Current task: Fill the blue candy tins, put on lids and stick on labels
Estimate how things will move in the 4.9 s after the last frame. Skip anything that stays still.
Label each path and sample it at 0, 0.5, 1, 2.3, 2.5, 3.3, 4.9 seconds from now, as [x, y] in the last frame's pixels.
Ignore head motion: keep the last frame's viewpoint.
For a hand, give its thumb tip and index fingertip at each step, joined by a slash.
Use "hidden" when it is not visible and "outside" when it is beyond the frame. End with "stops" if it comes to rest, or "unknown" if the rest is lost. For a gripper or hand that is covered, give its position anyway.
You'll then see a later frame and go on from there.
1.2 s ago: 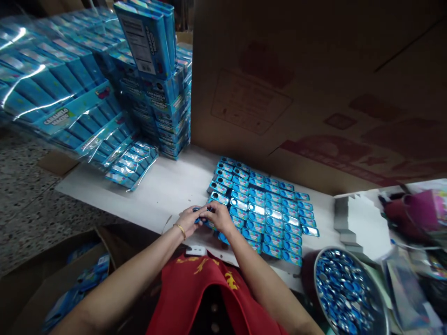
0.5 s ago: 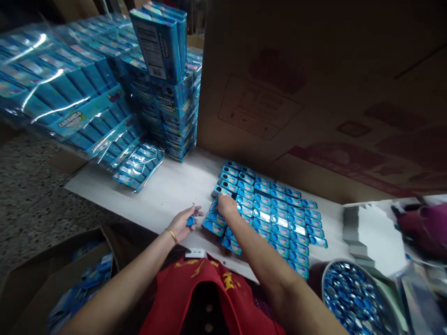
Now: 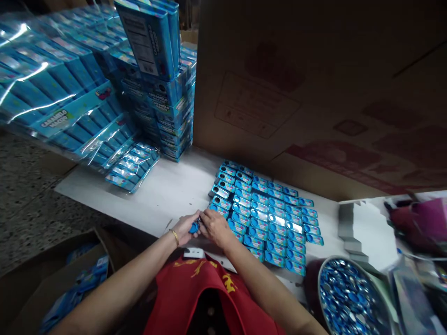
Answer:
round blue lid: [200, 218] [215, 197] [219, 200] hidden hidden hidden hidden
round blue lid: [194, 227] [185, 222] [186, 229] [186, 220] [190, 211] [188, 211] hidden
left hand: [201, 212]/[201, 221] [193, 214]/[195, 210] [182, 218]/[191, 218] [190, 210]/[188, 212] [193, 209]/[191, 209] [189, 201]/[190, 200] [177, 216]/[179, 211]
right hand: [200, 223]/[199, 217] [218, 197]/[221, 198] [216, 201]/[221, 199] [215, 190]/[218, 184] [214, 190]/[217, 185] [221, 183]/[224, 177] [279, 199]/[278, 196]

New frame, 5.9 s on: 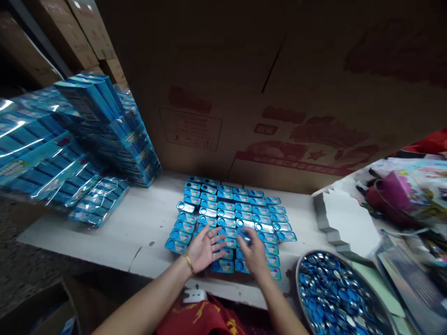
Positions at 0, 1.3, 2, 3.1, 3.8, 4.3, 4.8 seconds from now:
handful of round blue lids: [246, 238] [167, 213] [174, 216] [174, 208] [167, 213] [170, 212] [164, 208]
left hand: [209, 225]/[219, 229] [170, 205]/[173, 205] [177, 206]/[177, 208] [172, 201]/[172, 203] [164, 206]/[164, 208] [167, 203]/[167, 204] [162, 201]/[163, 203]
right hand: [229, 233]/[227, 226] [208, 182]/[210, 180] [177, 210]/[174, 208] [177, 206]/[177, 204] [206, 183]/[208, 180] [206, 190]/[209, 183] [163, 214]/[160, 210]

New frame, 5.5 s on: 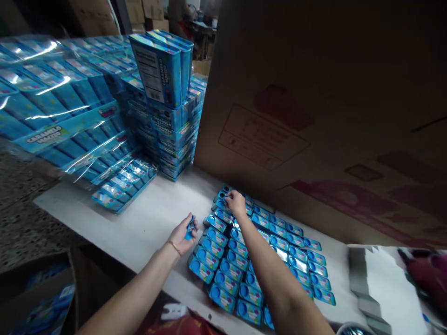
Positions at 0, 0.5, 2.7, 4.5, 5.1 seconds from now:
round metal bowl of blue lids: [358, 329] hidden outside hidden hidden
left hand: [193, 215]/[195, 218] [189, 214]/[192, 215] outside outside/[355, 330] outside
right hand: [227, 198]/[225, 196] [221, 197]/[223, 190] outside outside outside

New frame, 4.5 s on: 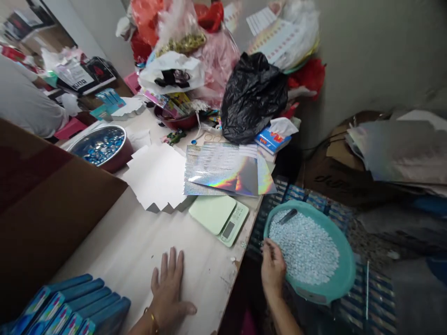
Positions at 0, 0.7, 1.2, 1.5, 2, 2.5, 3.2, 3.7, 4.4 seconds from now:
holographic label sheet: [223, 174] [224, 170] [222, 170] [174, 212] hidden hidden hidden hidden hidden
left hand: [195, 303]/[180, 254] [189, 312]/[176, 264] unknown
right hand: [263, 240]/[262, 232] [233, 196]/[231, 179] [251, 183]/[253, 180] [191, 259]/[190, 237] unknown

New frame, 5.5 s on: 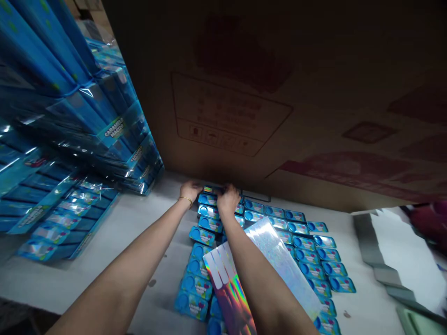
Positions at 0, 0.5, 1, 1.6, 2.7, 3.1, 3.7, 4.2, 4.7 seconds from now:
holographic label sheet: [260, 279] [260, 301] [267, 304] [265, 315] [258, 302] [264, 305] [266, 310] [265, 308] [267, 314]
holographic label strip: hidden hidden [243, 241] [230, 231] hidden hidden hidden hidden hidden
left hand: [202, 188]/[200, 184] [238, 251]/[232, 245] [240, 240]/[235, 241] [217, 228]/[218, 223] [226, 232]/[223, 223] [243, 244]/[241, 241] [246, 245]/[243, 240] stops
right hand: [220, 187]/[221, 188] [245, 241]/[240, 232] [255, 254]/[247, 248] [241, 226]/[239, 229] [263, 227]/[256, 222] [256, 246]/[249, 240] [256, 248]/[250, 242] [257, 250]/[250, 245] [260, 243]/[254, 236]

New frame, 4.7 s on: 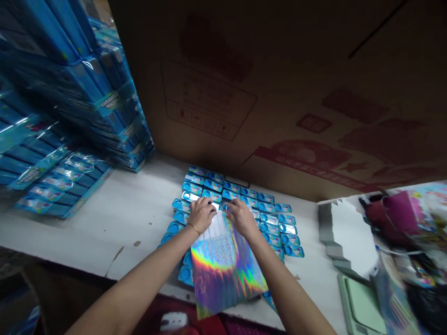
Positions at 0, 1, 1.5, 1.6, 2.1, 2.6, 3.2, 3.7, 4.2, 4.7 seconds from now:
holographic label strip: [219, 210] [200, 206] [187, 187] [187, 185] [191, 186] stops
holographic label strip: hidden hidden hidden hidden hidden [225, 210] [237, 213] [184, 201] [187, 196] [191, 196]
left hand: [217, 212]/[217, 212] [192, 203]/[191, 198] [180, 183]/[177, 178] [180, 181]/[178, 177] [177, 184]/[175, 180] [225, 214]/[221, 213] [219, 205]/[221, 204] [178, 197]/[177, 191] [180, 193]/[180, 188] [221, 217]/[219, 209]
right hand: [228, 210]/[225, 206] [207, 202]/[207, 204] [193, 187]/[192, 188] [194, 186]/[192, 188] [197, 193]/[192, 188] [233, 213]/[229, 207] [246, 211]/[242, 214] [194, 199]/[193, 202] [195, 198]/[195, 195] [243, 213]/[237, 204]

